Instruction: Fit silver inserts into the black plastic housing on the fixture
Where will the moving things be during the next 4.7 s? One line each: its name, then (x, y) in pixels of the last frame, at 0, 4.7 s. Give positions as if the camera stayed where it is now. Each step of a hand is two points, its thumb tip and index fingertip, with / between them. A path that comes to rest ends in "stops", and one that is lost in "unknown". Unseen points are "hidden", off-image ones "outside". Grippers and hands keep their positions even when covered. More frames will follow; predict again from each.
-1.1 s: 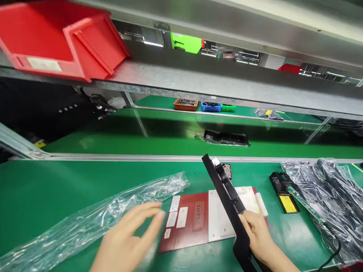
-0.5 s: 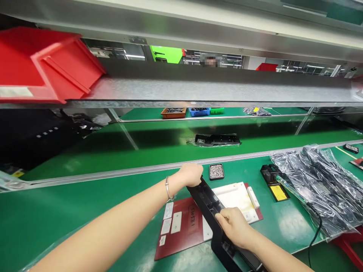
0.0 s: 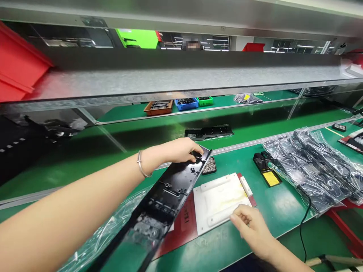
long black plastic housing: (159, 208) (193, 209)
left hand: (195, 159)/(202, 158) (194, 226)/(199, 224)
right hand: (231, 215)/(236, 228) (195, 233)/(186, 238)

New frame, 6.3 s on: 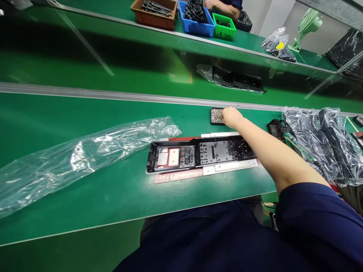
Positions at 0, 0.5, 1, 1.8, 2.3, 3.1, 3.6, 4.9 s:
right hand: (224, 119)/(227, 118) (225, 120)/(226, 119) (223, 119)/(224, 119) (228, 159)/(225, 166) (227, 155)/(228, 164) (237, 137)/(233, 141) (237, 138)/(233, 139) (234, 171)/(231, 174)

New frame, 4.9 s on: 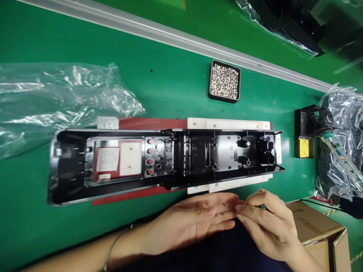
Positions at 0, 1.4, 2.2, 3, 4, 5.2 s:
small silver insert: hidden hidden hidden hidden (217, 176) (216, 168)
left hand: (217, 209)/(239, 198) (216, 213)/(234, 186) (216, 216)/(235, 190) (225, 235)/(250, 198) (213, 223)/(235, 190) (209, 218)/(240, 196)
right hand: (247, 210)/(239, 210) (257, 163)/(250, 165) (261, 175)/(253, 169) (226, 222)/(225, 220) (227, 174)/(216, 176) (214, 225)/(211, 220)

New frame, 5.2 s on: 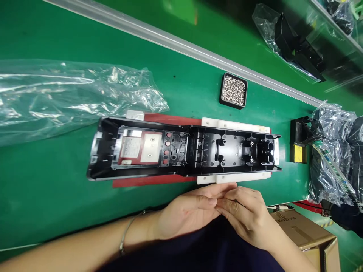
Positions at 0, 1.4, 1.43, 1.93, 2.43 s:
left hand: (218, 202)/(244, 186) (215, 213)/(236, 188) (215, 213)/(236, 189) (214, 211)/(236, 188) (217, 211)/(245, 185)
right hand: (222, 208)/(217, 207) (233, 139)/(224, 141) (232, 139)/(224, 141) (241, 158)/(232, 154) (227, 171)/(224, 163)

